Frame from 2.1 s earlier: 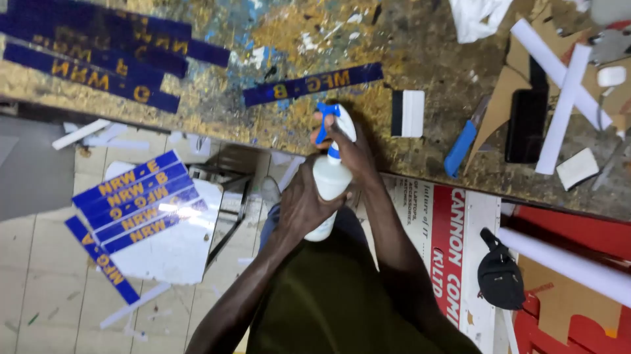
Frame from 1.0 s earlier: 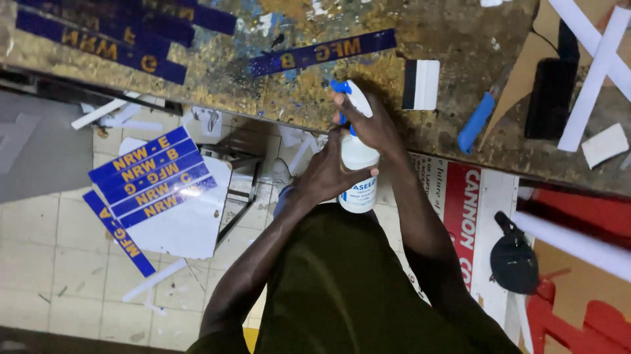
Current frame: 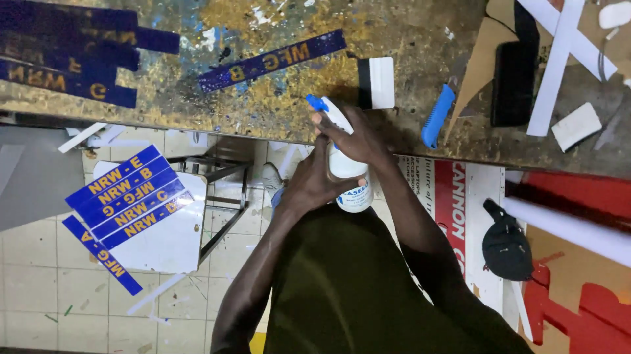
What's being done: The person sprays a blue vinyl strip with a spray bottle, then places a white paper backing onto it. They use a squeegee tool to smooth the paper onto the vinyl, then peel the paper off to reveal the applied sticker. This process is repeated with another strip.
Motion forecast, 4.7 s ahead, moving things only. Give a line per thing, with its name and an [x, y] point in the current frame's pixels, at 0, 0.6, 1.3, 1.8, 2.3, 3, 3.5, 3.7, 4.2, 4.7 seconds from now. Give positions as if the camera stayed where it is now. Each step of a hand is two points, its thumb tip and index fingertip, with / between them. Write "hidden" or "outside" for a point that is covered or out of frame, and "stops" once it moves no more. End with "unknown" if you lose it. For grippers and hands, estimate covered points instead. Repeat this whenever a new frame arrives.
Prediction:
white spray bottle with blue trigger: [348, 165] [322, 157] [436, 39] [467, 25] stops
white paper strip: [556, 64] [556, 64] [556, 64] [556, 64] [556, 64] [549, 62] [580, 87] [533, 125] [518, 96] [503, 135]
left hand: [366, 181]/[333, 137] [334, 183]/[315, 130] [446, 73]/outside [436, 36]/outside [485, 167]/[517, 117] [505, 140]/[509, 114] [550, 148]/[549, 124] [553, 129]/[552, 118] [529, 122]/[531, 104] [480, 151]/[483, 145]
right hand: [307, 121]/[318, 128] [311, 106]/[307, 121] [448, 72]/[465, 31] [441, 56]/[463, 31] [540, 120]/[516, 81] [521, 134]/[546, 113] [546, 145]/[538, 143] [503, 171]/[496, 167] [493, 171]/[490, 154] [511, 109]/[515, 105]

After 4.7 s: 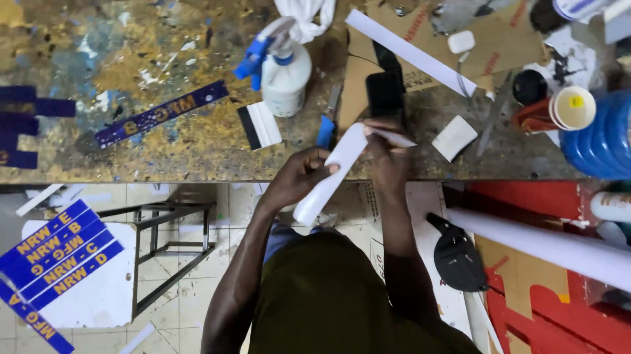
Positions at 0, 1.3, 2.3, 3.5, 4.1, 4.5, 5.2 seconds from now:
white paper strip: [345, 152] outside hidden hidden hidden hidden hidden
bunch of white paper strips: [410, 53] [410, 53] [404, 56] [394, 82] [357, 102] [366, 98] [356, 98]
left hand: [336, 169]/[340, 163] [135, 44]/outside [446, 78]/[449, 58] [411, 107]/[398, 97] [368, 125]/[358, 119] [349, 117]/[340, 114] [357, 109]/[343, 108]
right hand: [367, 128]/[368, 124] [197, 92]/[215, 56] [447, 97]/[456, 73] [415, 112]/[412, 108] [362, 130]/[369, 127] [368, 125]/[373, 124] [388, 128]/[390, 114]

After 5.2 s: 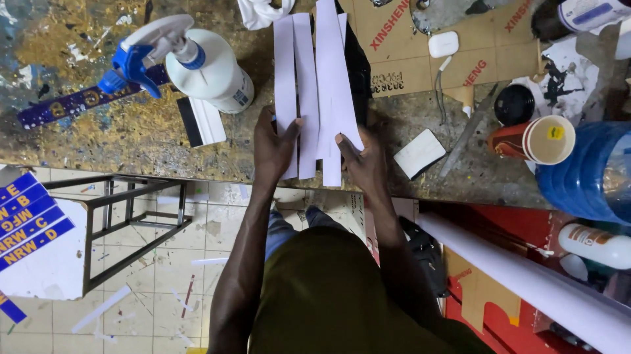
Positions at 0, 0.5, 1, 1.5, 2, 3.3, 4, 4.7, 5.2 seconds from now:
white adhesive strip: hidden [350, 81] [359, 108] [383, 141] [258, 216] [133, 292] [137, 301] [133, 304] [140, 292]
left hand: [301, 114]/[288, 111] [291, 125]/[281, 106] [354, 131]/[350, 108] [331, 191]/[338, 166] [248, 197]/[251, 184] [141, 295]/[138, 290] [147, 305]/[149, 298] [132, 305]/[127, 299] [134, 289]/[141, 286]
right hand: [338, 137]/[347, 119] [356, 136]/[360, 116] [359, 156]/[355, 142] [372, 147]/[372, 121] [248, 222]/[254, 222] [159, 297]/[155, 287] [166, 295]/[160, 298] [155, 289]/[157, 296] [150, 290]/[151, 296]

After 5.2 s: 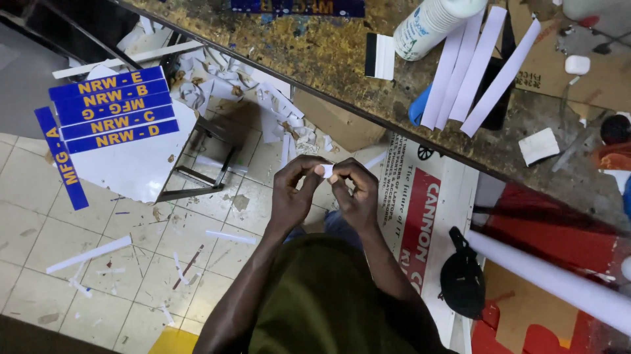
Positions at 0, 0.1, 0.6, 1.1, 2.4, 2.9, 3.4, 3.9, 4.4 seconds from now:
white spray bottle with blue trigger: [434, 22] [434, 22] [434, 22] [434, 22] [434, 22] [434, 26] [392, 156] [360, 197] [377, 189]
white adhesive strip: [324, 171] [319, 162] [252, 124] [223, 128] [324, 80] [329, 75] [294, 108] [293, 111] [286, 94]
white backing liner strip: hidden hidden [347, 141] [374, 138] [397, 153] [397, 153] hidden hidden hidden
left hand: [323, 166]/[328, 165] [304, 152]/[310, 154] [206, 123]/[210, 124] [150, 128]/[155, 136] [301, 43]/[300, 45] [308, 68]/[311, 67] [265, 84]/[272, 81] [270, 87]/[276, 85] [232, 91]/[235, 82]
right hand: [334, 172]/[330, 179] [338, 168]/[333, 175] [393, 153]/[391, 155] [449, 147]/[447, 149] [430, 70]/[445, 44] outside [384, 147]/[368, 107] [377, 194]/[351, 176] [390, 183]/[365, 166]

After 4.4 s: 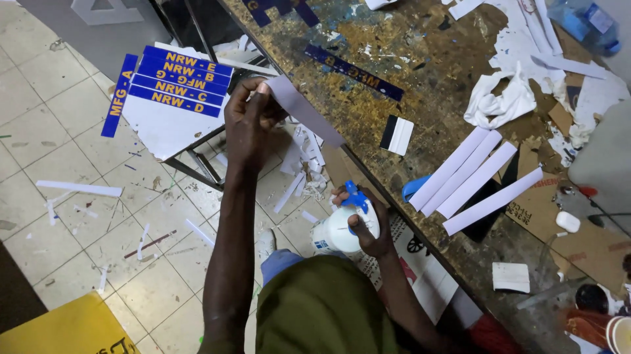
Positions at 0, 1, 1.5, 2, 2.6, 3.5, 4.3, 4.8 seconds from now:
white spray bottle with blue trigger: [343, 229] [325, 223] [332, 215] [327, 197] [327, 200] [394, 181] [461, 129] [461, 129]
white adhesive strip: [304, 110] [251, 60] [257, 58] [274, 94] [278, 99] [300, 97] [321, 117] [313, 124]
left hand: [265, 87]/[271, 83] [222, 45]/[229, 47] [235, 51]/[240, 52] [252, 78]/[256, 79] [264, 79]/[267, 81] [294, 60]/[289, 65] [315, 87]/[314, 90] [313, 93]/[315, 98]
right hand: [350, 217]/[340, 199] [316, 199]/[316, 194] [318, 185]/[316, 182] [335, 176]/[321, 171] [329, 179]/[320, 178] [455, 160]/[438, 142] [484, 110]/[555, 105] [354, 136]/[350, 127]

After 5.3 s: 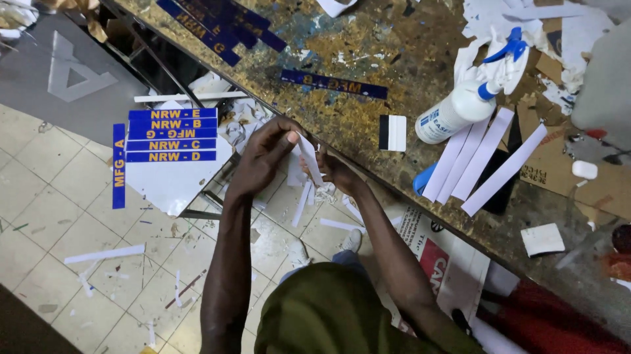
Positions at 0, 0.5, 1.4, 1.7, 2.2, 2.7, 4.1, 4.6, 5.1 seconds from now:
white adhesive strip: [310, 159] [295, 161] [304, 141] [315, 147] [330, 126] [309, 106] [322, 63] [343, 61] [342, 74]
left hand: [295, 133]/[303, 136] [243, 122]/[252, 126] [224, 125]/[231, 126] [236, 125]/[248, 133] [270, 130]/[262, 116] [250, 113]/[245, 111] [264, 48]/[260, 47] [286, 38]/[281, 37] [282, 57]/[280, 59]
right hand: [324, 146]/[304, 156] [322, 171]/[312, 180] [371, 149]/[370, 146] [387, 148]/[384, 146] [402, 119]/[391, 116] [377, 100]/[379, 91] [397, 66]/[391, 72] [412, 77]/[413, 76] [409, 83]/[411, 79]

